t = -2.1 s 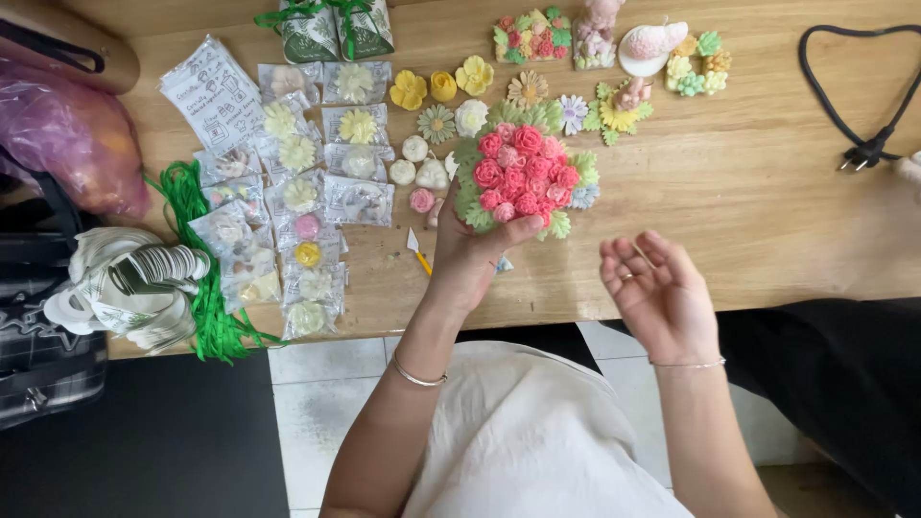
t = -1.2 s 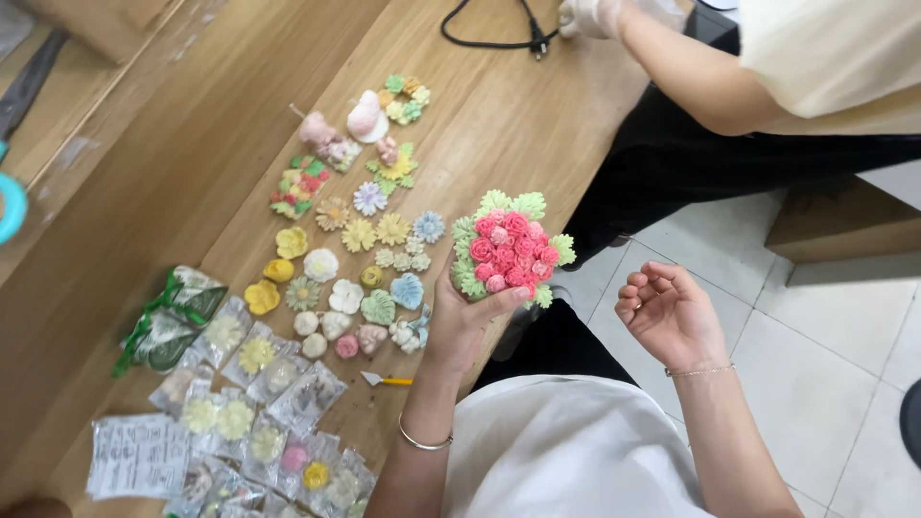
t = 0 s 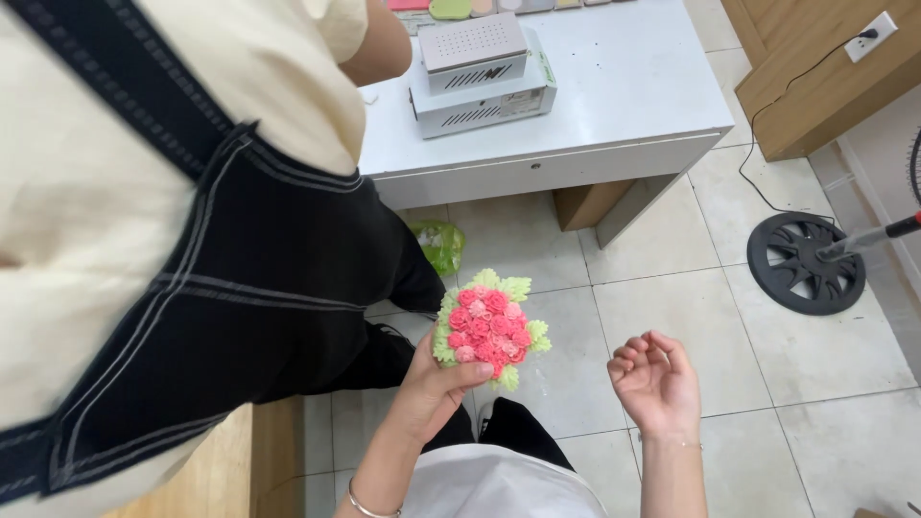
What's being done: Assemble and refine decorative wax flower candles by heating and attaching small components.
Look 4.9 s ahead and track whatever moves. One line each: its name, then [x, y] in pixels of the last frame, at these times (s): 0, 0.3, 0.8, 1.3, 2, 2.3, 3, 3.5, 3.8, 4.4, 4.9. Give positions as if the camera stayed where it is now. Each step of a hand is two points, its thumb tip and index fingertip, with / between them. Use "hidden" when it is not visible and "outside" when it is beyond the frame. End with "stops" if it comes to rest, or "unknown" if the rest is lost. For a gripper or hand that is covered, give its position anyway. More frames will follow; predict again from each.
pink wax flower candle with green leaves: [488, 328] [542, 243] [554, 104] [559, 39] [556, 26] [545, 36] [553, 45] [554, 48] [554, 44] stops
small pink wax bud with green leaf: hidden hidden hidden hidden outside outside [586, 17] [578, 5] stops
left hand: [487, 368]/[481, 313] [563, 241]/[553, 205] [582, 47]/[563, 30] outside outside outside outside outside outside outside outside
right hand: [655, 334]/[653, 340] [670, 280]/[668, 284] [643, 106]/[638, 112] outside/[622, 2] outside outside [600, 13]/[594, 18] [591, 2]/[586, 12] [588, 2]/[583, 12] stops

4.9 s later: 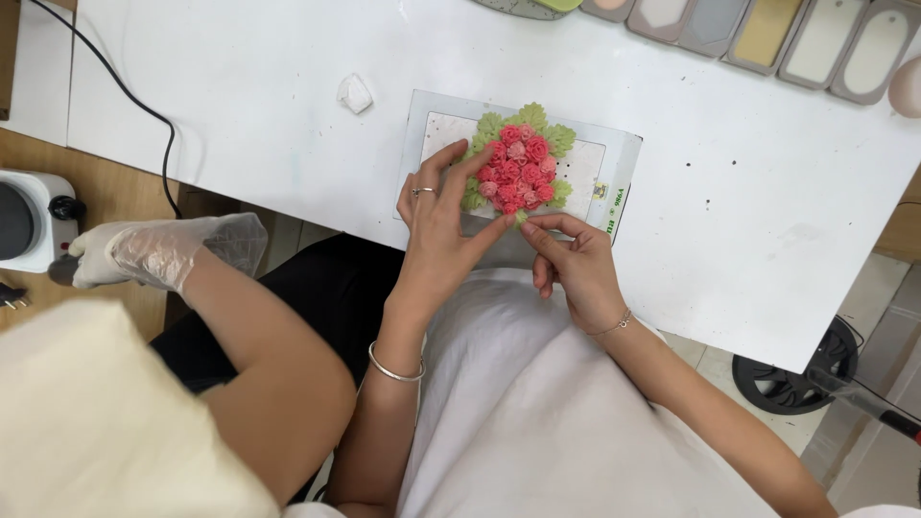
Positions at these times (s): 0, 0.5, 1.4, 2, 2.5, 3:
small pink wax bud with green leaf: [518, 214] [523, 217] [628, 216] [626, 176] hidden hidden
left hand: [512, 222]/[485, 148] [519, 221]/[497, 154] outside outside outside outside
right hand: [530, 230]/[523, 230] [531, 231]/[524, 231] [635, 233]/[624, 231] [633, 184]/[633, 191] unknown

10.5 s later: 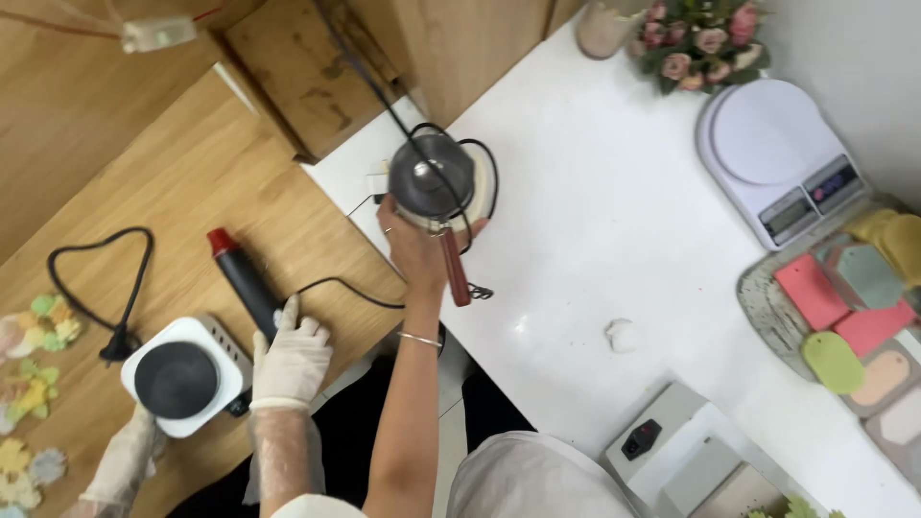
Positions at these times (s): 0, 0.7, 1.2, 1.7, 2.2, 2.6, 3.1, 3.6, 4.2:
cream electric wax warmer: [446, 190] [454, 202] [467, 189] [456, 183] stops
small steel pot with wooden handle: [432, 176] [458, 186] [469, 173] [474, 146] [474, 146] [473, 168] [473, 183] [483, 181] [521, 198]
white plug with black cord: [378, 187] [392, 185] [402, 174] [403, 161] [403, 161] [403, 161] [384, 173] [380, 151] [413, 141]
left hand: [484, 221]/[389, 194] [492, 243]/[405, 186] [479, 240]/[414, 196] [466, 271]/[450, 249] [452, 295]/[437, 294] [346, 246]/[338, 243] [384, 176]/[364, 169] [394, 161]/[375, 140] [423, 156]/[419, 138]

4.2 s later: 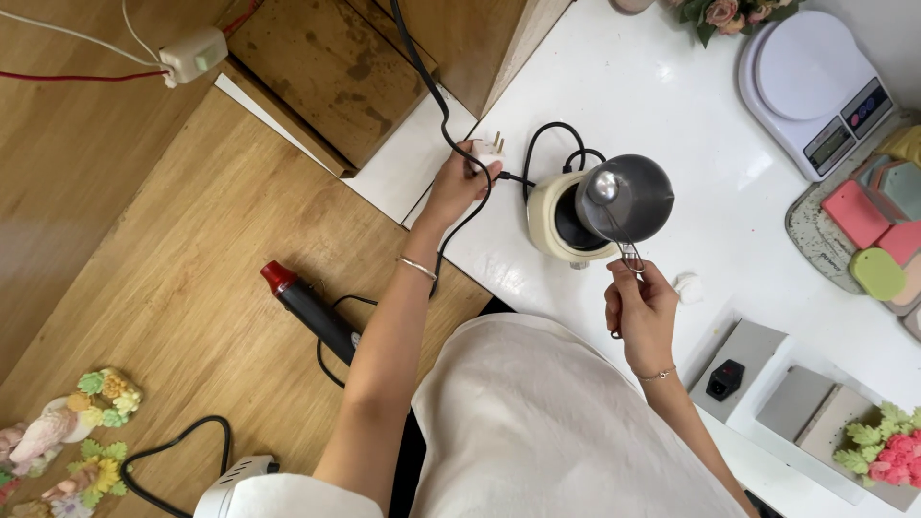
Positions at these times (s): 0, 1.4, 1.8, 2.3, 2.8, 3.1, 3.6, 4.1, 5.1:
cream electric wax warmer: [573, 216] [591, 240] [597, 267] [612, 255] stops
small steel pot with wooden handle: [625, 199] [765, 262] [687, 265] [635, 258] [640, 266] stops
white plug with black cord: [485, 155] [581, 195] [581, 195] [581, 195] [526, 197] [495, 216] [473, 142] [354, 184] [334, 43]
left hand: [496, 168]/[482, 148] [616, 311]/[580, 194] [618, 330]/[590, 236] [585, 276]/[559, 209] [551, 200]/[514, 174] [544, 218]/[501, 193] [508, 158]/[472, 134] [445, 197]/[392, 184] outside
right hand: [619, 267]/[608, 270] [752, 333]/[740, 338] [702, 346]/[690, 349] [650, 329]/[648, 335] [754, 312]/[752, 299] [557, 204]/[550, 198] [543, 268]/[549, 250] [505, 249]/[510, 242] [413, 81]/[403, 76]

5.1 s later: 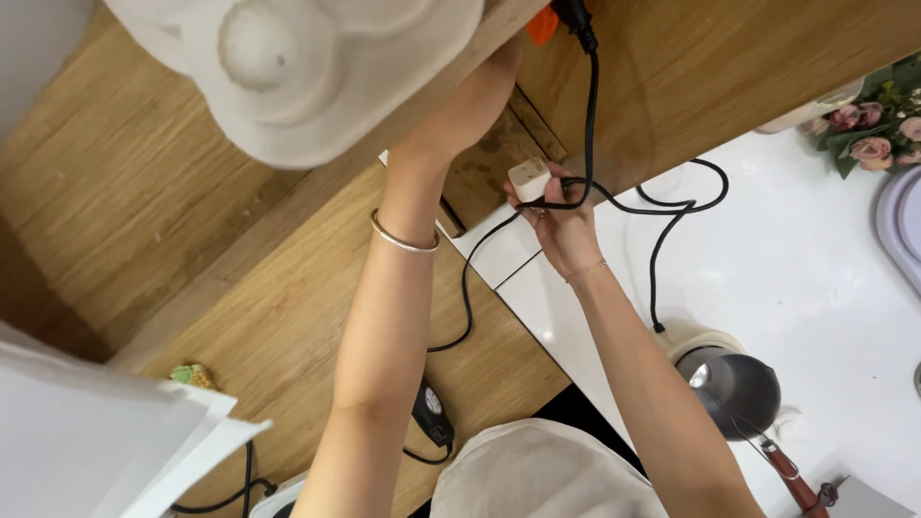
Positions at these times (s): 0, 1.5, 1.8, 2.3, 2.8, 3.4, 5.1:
white plug with black cord: [530, 180] hidden [540, 42] [539, 44] [548, 41] [558, 39] [607, 29]
left hand: [514, 31]/[518, 28] [526, 36]/[513, 48] [540, 28]/[524, 42] [550, 20]/[546, 27] [544, 24]/[549, 25] [556, 20]/[539, 34] unknown
right hand: [558, 179]/[544, 167] [547, 69]/[539, 63] [555, 68]/[544, 61] [550, 67]/[533, 45] [558, 64]/[538, 58] [562, 62]/[538, 50] [573, 51]/[549, 44]

